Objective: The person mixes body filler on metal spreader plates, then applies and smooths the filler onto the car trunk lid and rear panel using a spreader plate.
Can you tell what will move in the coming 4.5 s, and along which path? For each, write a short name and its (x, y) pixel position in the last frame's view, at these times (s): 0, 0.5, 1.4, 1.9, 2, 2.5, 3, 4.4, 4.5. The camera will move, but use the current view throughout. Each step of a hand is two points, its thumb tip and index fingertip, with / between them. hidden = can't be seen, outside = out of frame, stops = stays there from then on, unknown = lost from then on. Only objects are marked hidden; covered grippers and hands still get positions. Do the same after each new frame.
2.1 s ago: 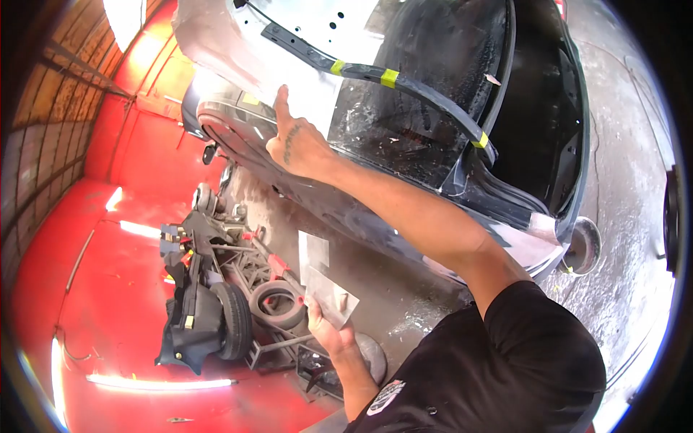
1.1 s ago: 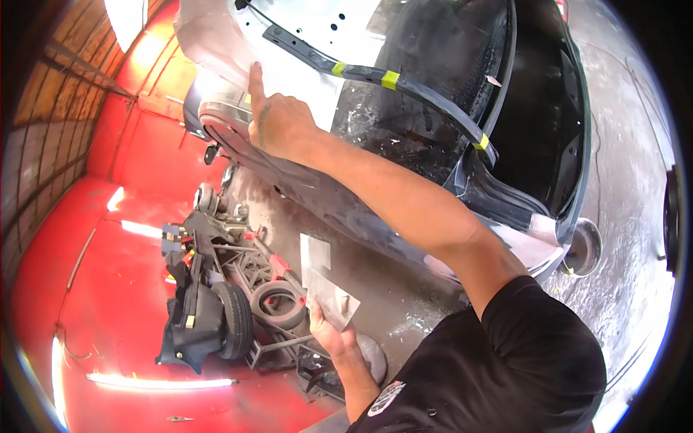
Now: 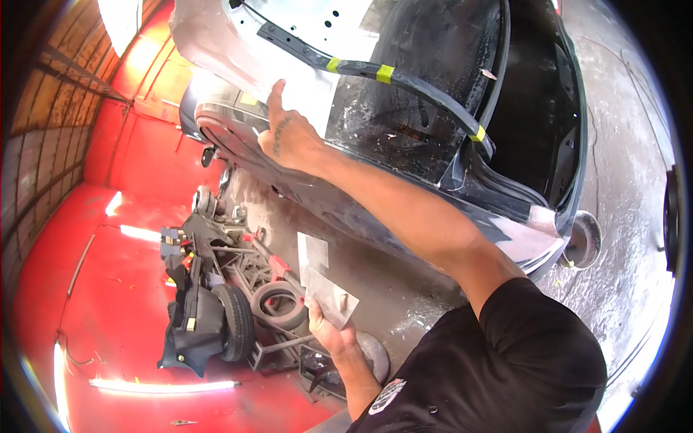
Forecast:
metal spreader plate: (331, 298) (332, 300) (339, 292) (345, 273) (346, 275) (357, 285) (400, 281) (420, 281) (447, 269)
metal spreader plate: (313, 252) (313, 253) (317, 248) (320, 217) (324, 221) (346, 223) (404, 226) (519, 302) (498, 339)
left hand: (309, 301)/(313, 285) (309, 303)/(314, 289) (316, 294)/(319, 278) (314, 269)/(326, 250) (318, 268)/(332, 251) (332, 273)/(350, 262) (375, 270)/(392, 257) (357, 296)/(390, 257) (396, 263)/(426, 240)
right hand: (270, 137)/(290, 87) (248, 116)/(260, 64) (334, 97)/(280, 103) (386, 269)/(334, 253) (395, 271)/(346, 260) (403, 297)/(369, 267) (419, 253)/(411, 243) (545, 318)/(519, 314) (526, 340)/(489, 351)

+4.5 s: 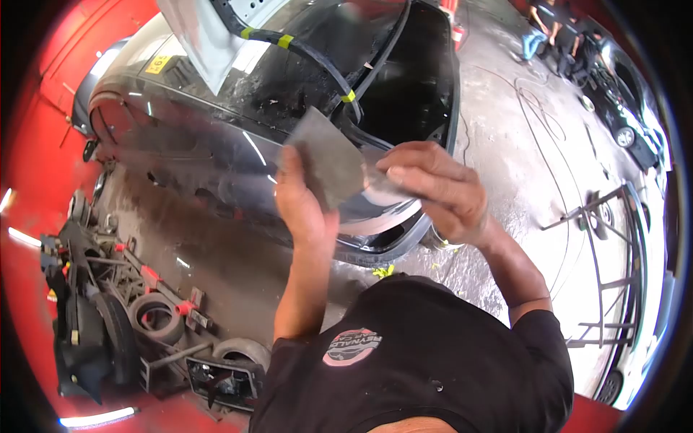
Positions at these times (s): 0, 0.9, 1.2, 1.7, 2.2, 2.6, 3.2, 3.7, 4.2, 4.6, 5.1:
metal spreader plate: (326, 159) (377, 94) hidden hidden (533, 144) (498, 188) (531, 159) (511, 127) (512, 145) (473, 48) (413, 46)
metal spreader plate: (388, 182) (443, 170) (520, 161) (553, 111) (576, 90) (521, 124) (512, 135) (514, 137) (509, 132) (506, 131) (533, 144)
white trunk lid with pink filler patches: (211, 30) (211, 30) outside outside (465, 42) (440, 110) (461, 114) (461, 114) (461, 114) (461, 114) (447, 117)
left hand: (281, 151)/(305, 137) (352, 79)/(353, 70) unknown
right hand: (416, 192)/(384, 180) (457, 186)/(436, 171) (531, 165)/(522, 141) (563, 117)/(553, 98) (590, 96)/(576, 72) (533, 123)/(514, 108) (524, 134)/(505, 121) (522, 135)/(506, 122) (520, 133)/(507, 120) (517, 133)/(505, 120) (538, 153)/(530, 143)

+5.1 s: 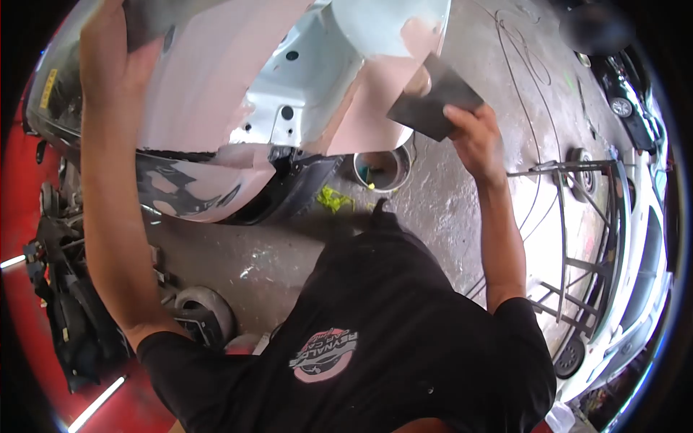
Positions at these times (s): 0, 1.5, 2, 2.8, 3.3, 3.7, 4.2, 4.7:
metal spreader plate: (435, 99) (348, 114) (353, 97) (380, 71) (355, 94) (344, 119) (338, 126) (346, 116)
white trunk lid with pink filler patches: (292, 65) (273, 90) (273, 88) (273, 85) (262, 90) (254, 97) (244, 100) (244, 97)
left hand: outside (154, 53)/(167, 25) (160, 44)/(177, 18) (175, 34)/(191, 10) (167, 42)/(183, 16) (158, 55)/(175, 25) (150, 65)/(168, 33) (156, 56)/(178, 25)
right hand: (444, 115)/(430, 96) (368, 148)/(342, 125) (375, 121)/(346, 104) (405, 91)/(371, 77) (381, 122)/(350, 103) (367, 153)/(339, 130) (357, 160)/(331, 137) (364, 149)/(339, 129)

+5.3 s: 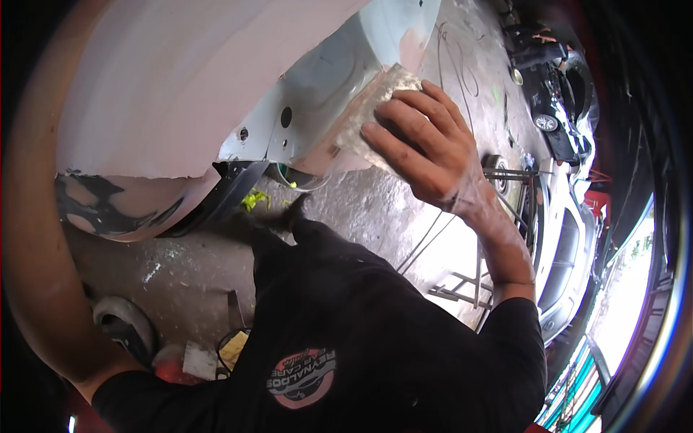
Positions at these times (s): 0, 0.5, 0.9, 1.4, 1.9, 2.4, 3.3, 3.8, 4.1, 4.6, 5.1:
metal spreader plate: (381, 115) (385, 96) (395, 96) (380, 122) (344, 151) (370, 144) hidden (570, 12) (468, 75) (421, 82) (405, 96)
white trunk lid with pink filler patches: (260, 76) (279, 60) (283, 55) (262, 81) (239, 111) (256, 88) outside outside outside (287, 42) hidden
right hand: (394, 148)/(376, 126) (401, 124)/(382, 105) (403, 125)/(387, 105) (389, 163)/(374, 139) (362, 191)/(344, 170) (378, 185)/(362, 163) unknown

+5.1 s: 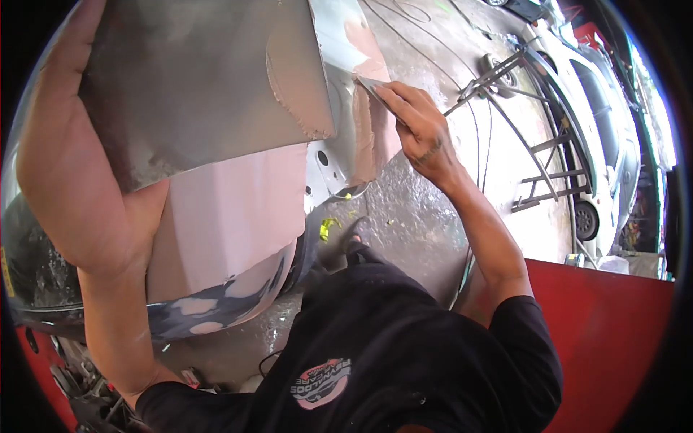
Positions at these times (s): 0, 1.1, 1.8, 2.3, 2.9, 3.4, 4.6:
metal spreader plate: (379, 93) (403, 82) (414, 92) (400, 122) (396, 140) (400, 163) (405, 222)
right hand: (406, 117)/(382, 89) (409, 93)/(381, 79) (408, 113)/(381, 97) (410, 137)/(384, 119) (407, 168)/(383, 146) (407, 196)/(382, 172) (455, 212)/(410, 197)

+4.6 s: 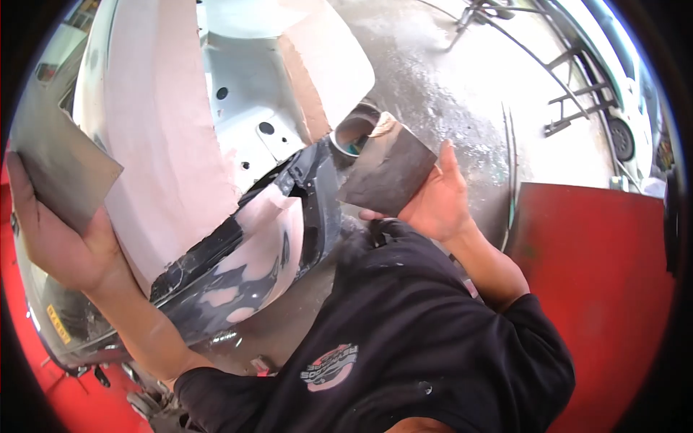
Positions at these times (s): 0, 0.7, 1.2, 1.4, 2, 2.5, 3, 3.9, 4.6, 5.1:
metal spreader plate: (65, 162) (34, 156) (33, 154) (32, 155) (31, 155) (29, 155) (31, 156) (31, 159) (30, 161) (37, 163)
metal spreader plate: (388, 166) (363, 137) (360, 126) (364, 128) (359, 128) (357, 130) (364, 130) (365, 130) (375, 135) (387, 119)
white trunk lid with pink filler patches: (217, 108) (216, 95) (219, 96) (218, 96) (216, 97) (214, 97) (216, 98) (216, 97) (225, 91) (225, 90)
right hand: (446, 140)/(385, 137) (345, 169)/(340, 162) (342, 156)/(336, 153) (348, 160)/(340, 157) (342, 159)/(335, 155) (341, 161)/(331, 158) (347, 161)/(339, 157) (347, 161)/(339, 157) (375, 176)/(364, 153) (404, 161)/(377, 135)

